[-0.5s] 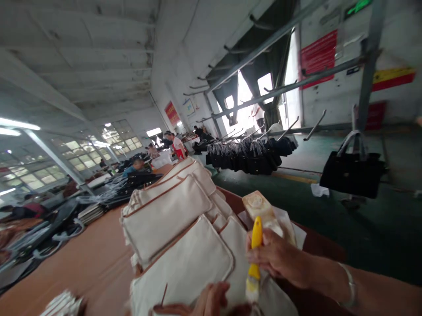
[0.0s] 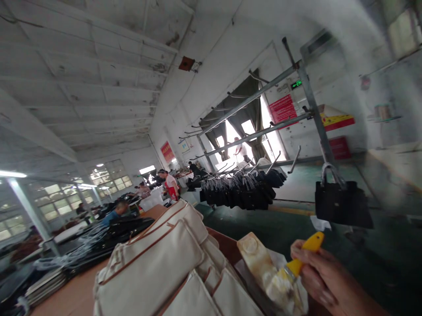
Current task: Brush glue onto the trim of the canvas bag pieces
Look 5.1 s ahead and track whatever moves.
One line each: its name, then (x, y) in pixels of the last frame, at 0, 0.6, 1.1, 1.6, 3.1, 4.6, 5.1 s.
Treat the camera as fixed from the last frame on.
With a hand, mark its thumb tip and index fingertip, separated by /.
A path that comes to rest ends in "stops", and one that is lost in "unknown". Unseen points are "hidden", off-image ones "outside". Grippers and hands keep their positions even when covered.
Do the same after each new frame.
yellow glue brush: (298, 262) (307, 256) (282, 275) hidden outside hidden hidden
right hand: (296, 250)/(305, 269) (304, 245)/(317, 263) (278, 264)/(289, 283) unknown

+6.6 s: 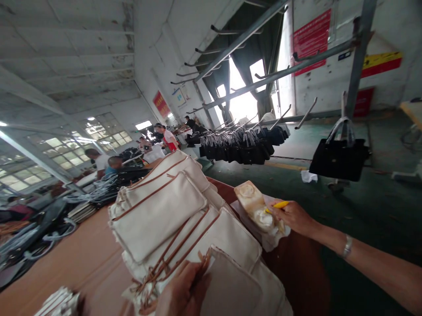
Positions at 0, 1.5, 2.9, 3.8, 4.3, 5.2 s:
yellow glue brush: (276, 207) (295, 202) (250, 227) (260, 248) (308, 188) (250, 230)
cream canvas pouch with brown trim: (224, 290) outside outside outside outside (199, 310)
left hand: (210, 274)/(208, 281) (199, 285)/(197, 282) (223, 304)/(226, 307) outside unknown
right hand: (271, 209)/(269, 215) (292, 196)/(289, 199) (242, 224)/(247, 229) (254, 238)/(259, 242) (309, 178)/(323, 193) (248, 223)/(261, 237)

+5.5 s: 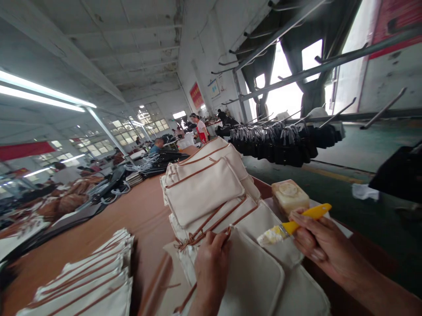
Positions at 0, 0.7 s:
cream canvas pouch with brown trim: (243, 276) (253, 290)
left hand: (225, 243)/(228, 237) (239, 259)/(233, 264)

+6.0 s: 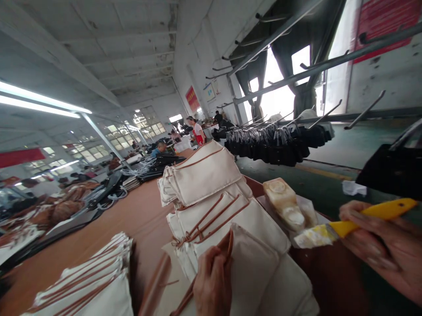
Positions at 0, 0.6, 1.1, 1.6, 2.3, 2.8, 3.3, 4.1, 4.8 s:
yellow glue brush: hidden (286, 211) (276, 205) (283, 208) (282, 239) (344, 210) (413, 190) (275, 210) (261, 202)
cream canvas pouch with brown trim: (244, 274) (251, 267) (265, 269) (273, 286) (275, 292) (252, 273) (222, 249) (232, 258) (245, 262)
left hand: (223, 262)/(225, 259) (240, 238)/(239, 239) (253, 248)/(250, 252) (258, 267)/(262, 270) (258, 270)/(264, 271) unknown

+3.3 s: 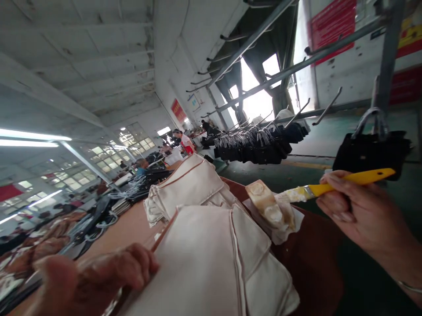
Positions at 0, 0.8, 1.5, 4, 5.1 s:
yellow glue brush: (330, 186) (246, 215) (234, 210) (264, 215) (284, 219)
cream canvas pouch with brown trim: (191, 263) (219, 268) (226, 270) hidden hidden
cream canvas pouch with brown trim: (210, 242) (210, 242) (210, 242) (210, 252) (232, 233)
left hand: (109, 262)/(136, 287) (204, 239)/(206, 240) (220, 249)/(222, 253) (189, 247)/(192, 245) (231, 220)/(233, 222)
right hand: (328, 180)/(328, 186) (244, 208)/(246, 216) (228, 206)/(232, 211) (265, 205)/(273, 225) (280, 219)/(278, 222)

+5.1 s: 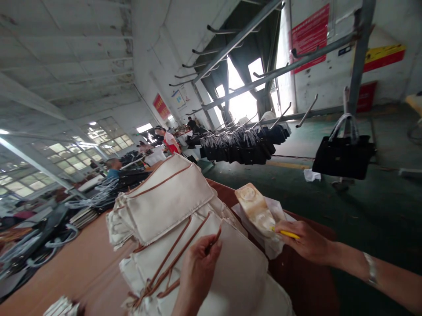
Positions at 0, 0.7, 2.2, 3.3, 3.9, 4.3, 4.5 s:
yellow glue brush: (282, 232) (265, 215) (292, 242) (291, 224) (293, 221) (257, 230) (241, 231)
cream canvas pouch with brown trim: (224, 268) (243, 283) outside (241, 311) outside (231, 308) (233, 310)
left hand: (221, 240)/(223, 240) (235, 258)/(237, 255) (225, 297)/(223, 286) (211, 298)/(213, 296) (205, 314)/(212, 309) (207, 269)/(207, 271) (212, 271)/(217, 267)
right hand: (278, 233)/(275, 236) (264, 208)/(265, 219) (283, 230)/(286, 242) (290, 210)/(289, 224) (294, 208)/(291, 218) (256, 222)/(258, 226) (239, 221)/(244, 227)

